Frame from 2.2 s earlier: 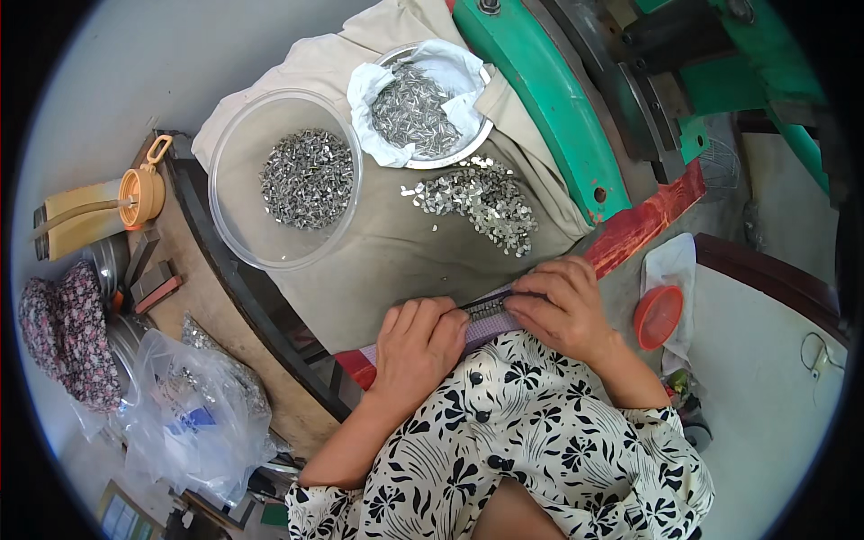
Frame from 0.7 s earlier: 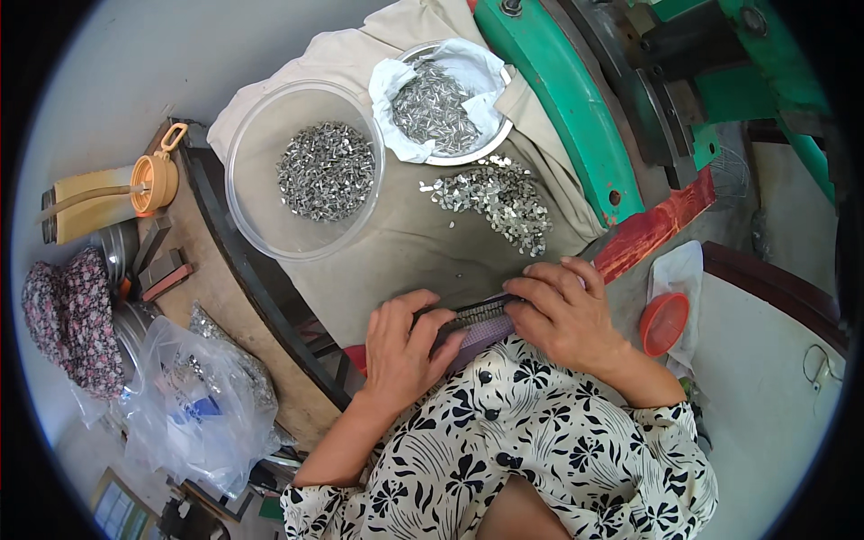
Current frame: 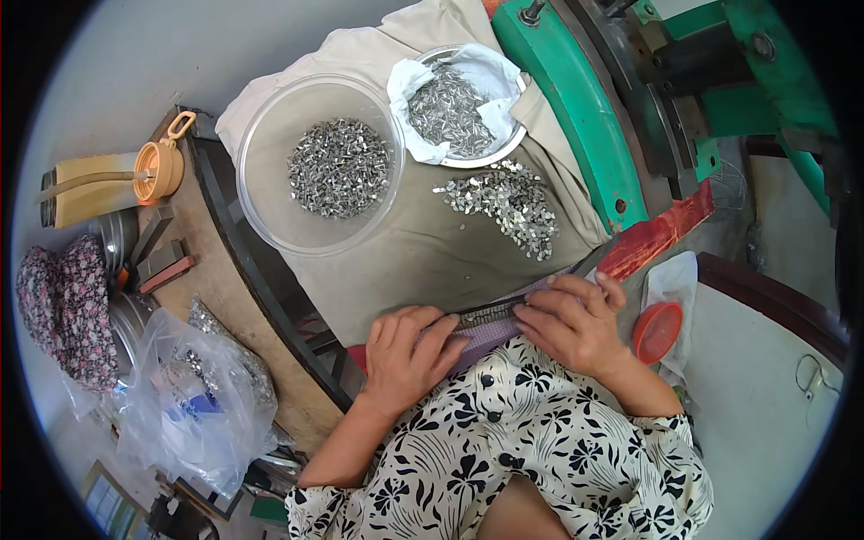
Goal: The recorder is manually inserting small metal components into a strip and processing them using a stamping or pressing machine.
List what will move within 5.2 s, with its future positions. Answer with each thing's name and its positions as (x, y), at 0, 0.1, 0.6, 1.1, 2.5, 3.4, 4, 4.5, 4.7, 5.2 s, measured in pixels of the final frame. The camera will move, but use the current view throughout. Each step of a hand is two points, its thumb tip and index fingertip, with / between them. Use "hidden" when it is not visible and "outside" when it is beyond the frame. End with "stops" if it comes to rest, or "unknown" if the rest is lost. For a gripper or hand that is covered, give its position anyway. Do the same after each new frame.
slotted metal strip: (486, 315) (484, 315) (476, 300) (492, 293) (479, 302) stops
left hand: (454, 342)/(453, 320) (446, 340)/(443, 317) (435, 327)/(430, 304) (462, 317)/(459, 304) (438, 329)/(429, 311) stops
right hand: (524, 327)/(523, 307) (526, 324)/(527, 298) (524, 304)/(521, 281) (531, 303)/(531, 286) (533, 310)/(532, 284) (452, 135)/(449, 119) (444, 131)/(448, 126) (444, 132)/(448, 119) (444, 135)/(438, 125) (446, 133)/(447, 128)

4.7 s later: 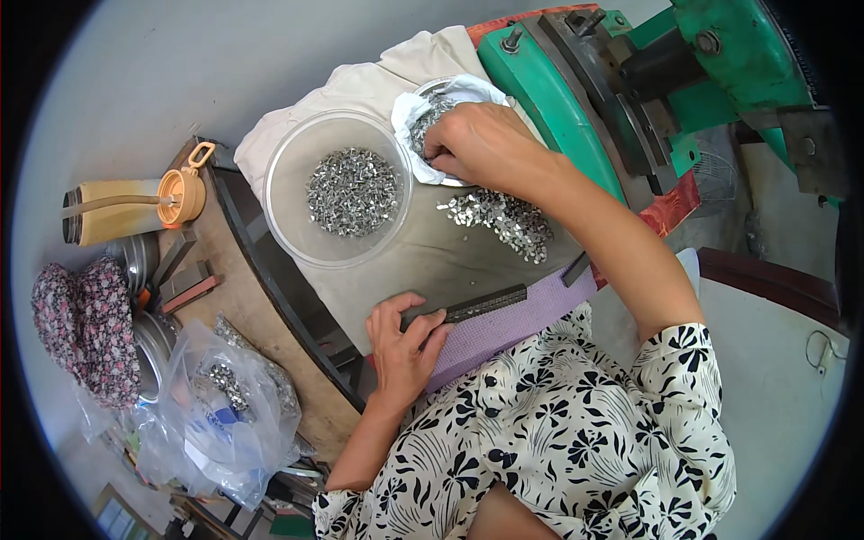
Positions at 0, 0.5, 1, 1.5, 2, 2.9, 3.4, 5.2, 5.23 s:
pinch of small metal pins: hidden hidden hidden hidden hidden hidden (433, 162) (465, 131) (465, 132)
left hand: (445, 331)/(438, 316) (444, 332)/(437, 313) (452, 325)/(451, 314) (445, 318)/(441, 309) (421, 304)/(418, 292) (458, 322)/(453, 313) (456, 326)/(453, 315) (455, 138)/(451, 132) (456, 139)/(451, 134)
right hand: (442, 158)/(436, 149) (444, 156)/(444, 151) (445, 160)/(442, 145) (494, 275)/(493, 265) (486, 319)/(478, 310) (463, 163)/(454, 156) (458, 162)/(450, 155) (467, 126)/(455, 129) (469, 127)/(455, 129)

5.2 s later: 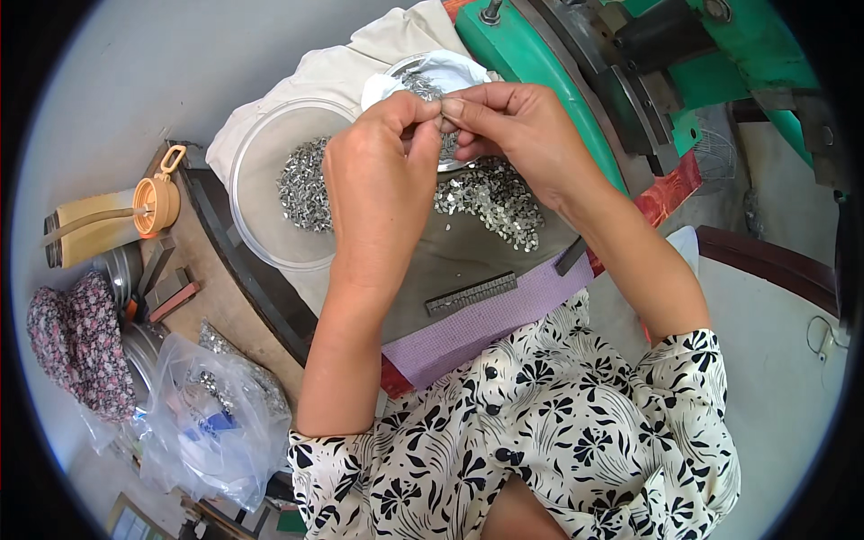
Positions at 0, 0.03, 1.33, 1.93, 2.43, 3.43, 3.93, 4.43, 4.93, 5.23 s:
pinch of small metal pins: (441, 111) (442, 112) (437, 128) (457, 229) (475, 233) (465, 257) (479, 241) (479, 249) (471, 259) (452, 279)
left hand: (430, 119)/(426, 113) (431, 120)/(426, 116) (426, 190)/(426, 142) (462, 246)/(444, 243) (454, 299)/(433, 294) (434, 327)/(429, 304) unknown
right hand: (443, 106)/(432, 110) (445, 106)/(431, 110) (436, 129)/(446, 129) (458, 227)/(462, 240) (481, 243)/(490, 240) (478, 259)/(480, 250) (490, 246)/(489, 235) (489, 253)/(490, 243) (483, 263)/(480, 250) (460, 283)/(460, 273)

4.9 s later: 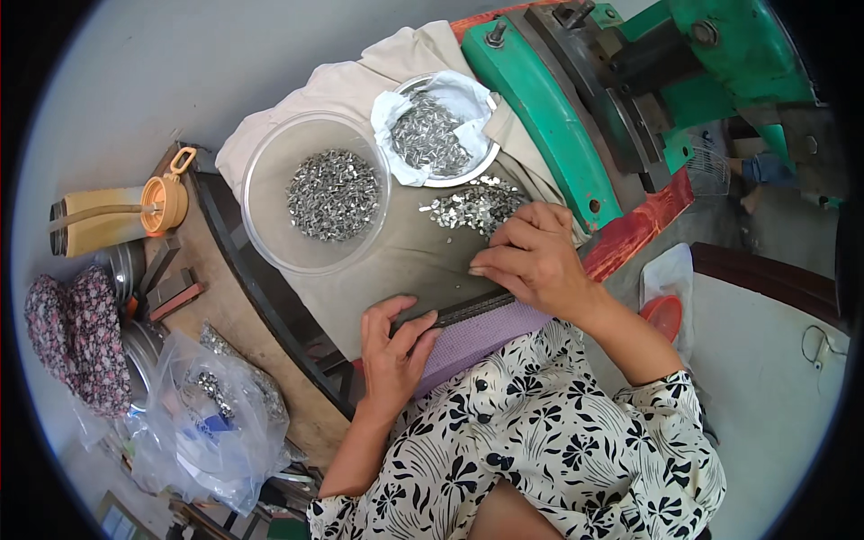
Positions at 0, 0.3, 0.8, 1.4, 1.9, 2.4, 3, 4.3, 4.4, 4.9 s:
slotted metal strip: (473, 306) (463, 307) stops
pinch of small metal pins: (471, 270) (452, 289) (430, 306) (429, 309) (432, 308) (429, 313) (449, 304) (456, 299) stops
right hand: (483, 274)/(481, 261) (460, 292)/(460, 283) (438, 310)/(440, 299) (440, 313)/(444, 300) (445, 314)/(449, 299) (441, 314)/(443, 300) (459, 311)/(463, 300) (464, 305)/(469, 293) stops

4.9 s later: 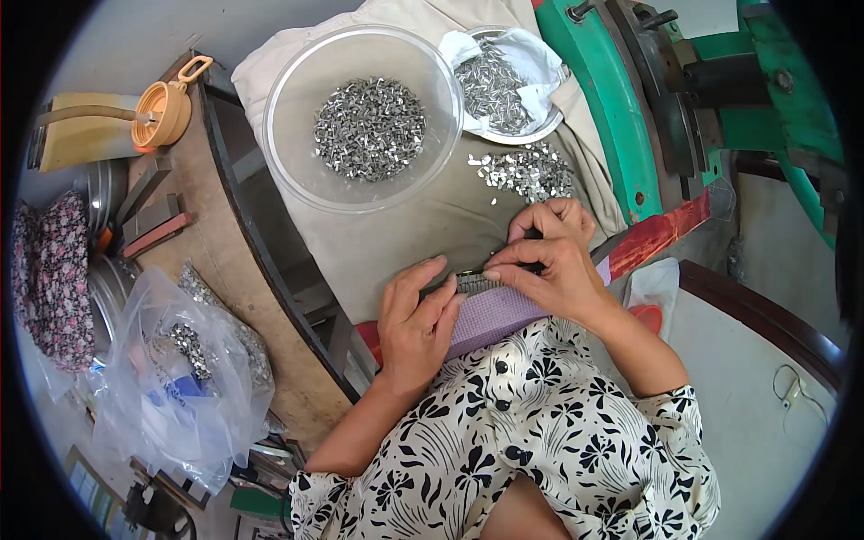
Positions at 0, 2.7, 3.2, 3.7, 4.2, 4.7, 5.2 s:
pinch of small metal pins: (482, 271) (507, 270) (520, 266) hidden hidden hidden hidden
right hand: (492, 281)/(494, 264) (512, 278)/(516, 265) (526, 275)/(528, 261) (489, 279)/(497, 263) (540, 270)/(543, 259) (531, 273)/(536, 263) (470, 279)/(472, 262)

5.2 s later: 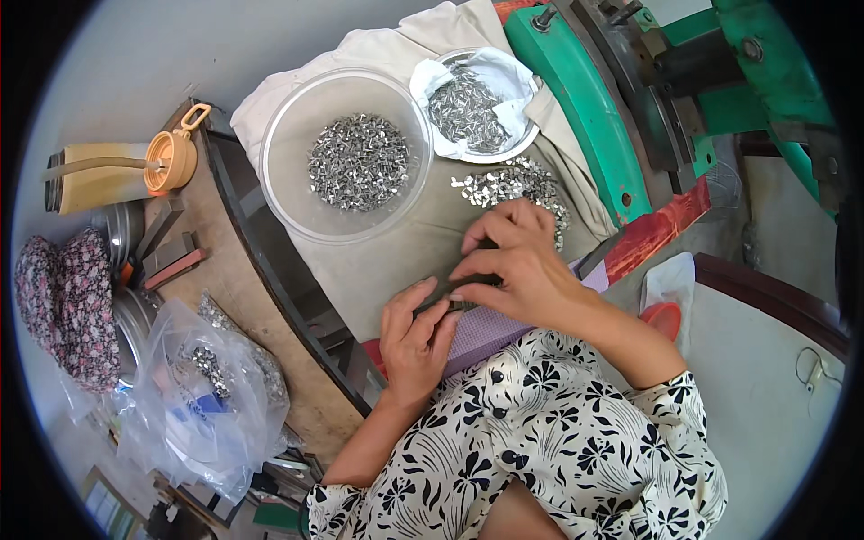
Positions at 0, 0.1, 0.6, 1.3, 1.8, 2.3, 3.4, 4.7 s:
slotted metal strip: (475, 298) (476, 299) (493, 292) (494, 293) (497, 292) (502, 289) (482, 290) (528, 286)
flat dark metal bar: (598, 255) (598, 255) hidden hidden (595, 258) (597, 259) (490, 303) (544, 293)
left hand: (451, 319)/(444, 300) (451, 319)/(442, 301) (452, 318)/(440, 299) (450, 320)/(440, 303) (455, 321)/(445, 304) (477, 313)/(483, 302) (443, 314)/(433, 316) (474, 310)/(479, 286)
right hand: (464, 294)/(465, 278) (461, 296)/(461, 280) (538, 271)/(539, 260) (538, 286)/(541, 273) (615, 267)/(621, 234) (608, 276)/(611, 251) (528, 307)/(518, 289) (560, 294)/(566, 272)

